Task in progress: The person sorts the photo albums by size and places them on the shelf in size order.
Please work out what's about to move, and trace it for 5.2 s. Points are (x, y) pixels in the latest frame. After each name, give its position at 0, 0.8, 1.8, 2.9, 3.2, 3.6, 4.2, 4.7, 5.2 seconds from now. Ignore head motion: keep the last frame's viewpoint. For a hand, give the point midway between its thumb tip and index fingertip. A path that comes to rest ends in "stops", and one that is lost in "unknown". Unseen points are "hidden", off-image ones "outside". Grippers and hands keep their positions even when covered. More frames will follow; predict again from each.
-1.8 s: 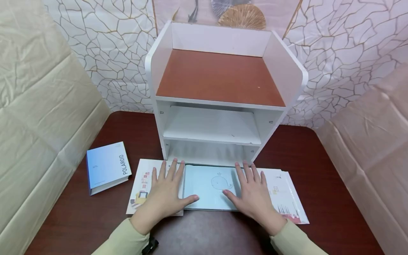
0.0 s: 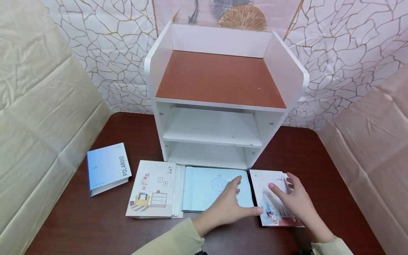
light blue whale album: (214, 188) (212, 189) (213, 187) (216, 165) (222, 151) (228, 135) (225, 123) (224, 105) (222, 94)
left hand: (253, 189) (206, 174) (200, 166) (188, 146) (189, 145) (194, 147) (191, 136) (189, 118) (189, 102)
right hand: (282, 178) (240, 183) (237, 181) (255, 164) (262, 153) (272, 139) (269, 138) (271, 122) (265, 113)

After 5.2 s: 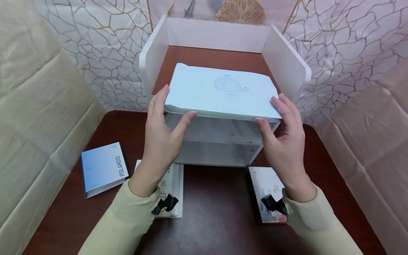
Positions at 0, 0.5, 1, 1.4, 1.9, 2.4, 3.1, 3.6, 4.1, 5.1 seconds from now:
light blue whale album: (222, 91) (222, 80) (222, 71) stops
white album with yellow armchair drawing: (166, 188) (166, 188) (166, 188) (166, 188) (166, 188) (166, 188) (166, 188) (168, 188) (165, 186) (196, 191)
left hand: (187, 100) (197, 95) (204, 89) (204, 95) (193, 138) (179, 163) (151, 173) (157, 177) (152, 177) (174, 180)
right hand: (266, 110) (260, 101) (252, 93) (254, 95) (242, 139) (218, 164) (202, 182) (198, 185) (193, 186) (204, 185)

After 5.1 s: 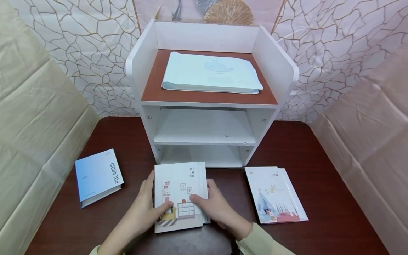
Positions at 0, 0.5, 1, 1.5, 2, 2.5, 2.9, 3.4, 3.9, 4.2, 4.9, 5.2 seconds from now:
white album with yellow armchair drawing: (181, 196) (190, 181) (197, 157) (189, 147) (187, 138) (185, 132) (183, 129) (181, 126) stops
left hand: (168, 184) (179, 177) (190, 170) (183, 160) (177, 151) (177, 147) (175, 142) (174, 140) (174, 140) (174, 140) (197, 163) (212, 174)
right hand: (199, 188) (210, 174) (216, 154) (210, 164) (209, 158) (206, 152) (204, 149) (201, 146) (200, 145) (200, 145) (237, 164) (255, 173)

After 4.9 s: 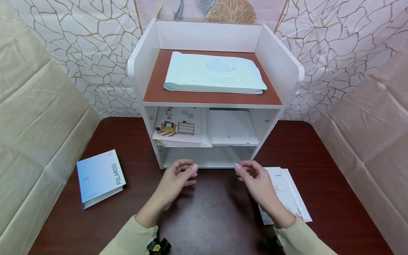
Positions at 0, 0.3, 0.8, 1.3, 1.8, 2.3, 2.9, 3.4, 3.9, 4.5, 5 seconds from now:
white album with teepee drawing: (284, 194) (284, 194) (284, 194) (276, 195) (268, 194) (264, 195) (263, 196) (257, 195) (247, 188) (234, 176) (230, 164)
left hand: (200, 164) (214, 175) (237, 185) (250, 194) (253, 196) (251, 198) (246, 198) (241, 195) (240, 193) (231, 182) (227, 171)
right hand: (240, 164) (258, 174) (287, 182) (295, 184) (289, 186) (283, 188) (279, 188) (275, 181) (266, 175) (255, 166) (249, 173)

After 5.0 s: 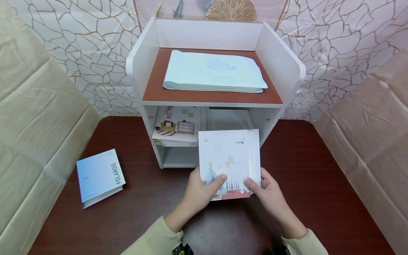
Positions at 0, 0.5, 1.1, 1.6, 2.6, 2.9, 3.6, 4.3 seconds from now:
white album with teepee drawing: (229, 164) (232, 151) (231, 143) (231, 142) (231, 133) (230, 129) (228, 126) (229, 125)
left hand: (227, 171) (226, 168) (224, 162) (224, 159) (221, 150) (221, 146) (219, 142) (220, 142)
right hand: (249, 173) (252, 162) (251, 153) (252, 161) (250, 150) (249, 146) stops

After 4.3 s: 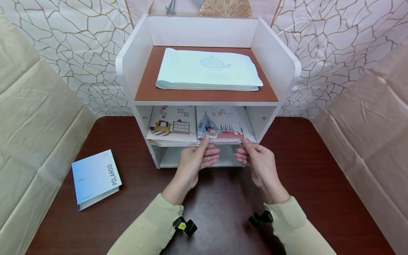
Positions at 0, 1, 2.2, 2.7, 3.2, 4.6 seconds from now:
blue Polaroid album: (96, 178) (96, 178) (97, 175) (109, 176) (110, 179) (147, 197)
left hand: (215, 142) (143, 170) (95, 179) (104, 179) (100, 179) (143, 195)
right hand: (246, 142) (183, 172) (131, 177) (132, 179) (134, 182) (168, 189)

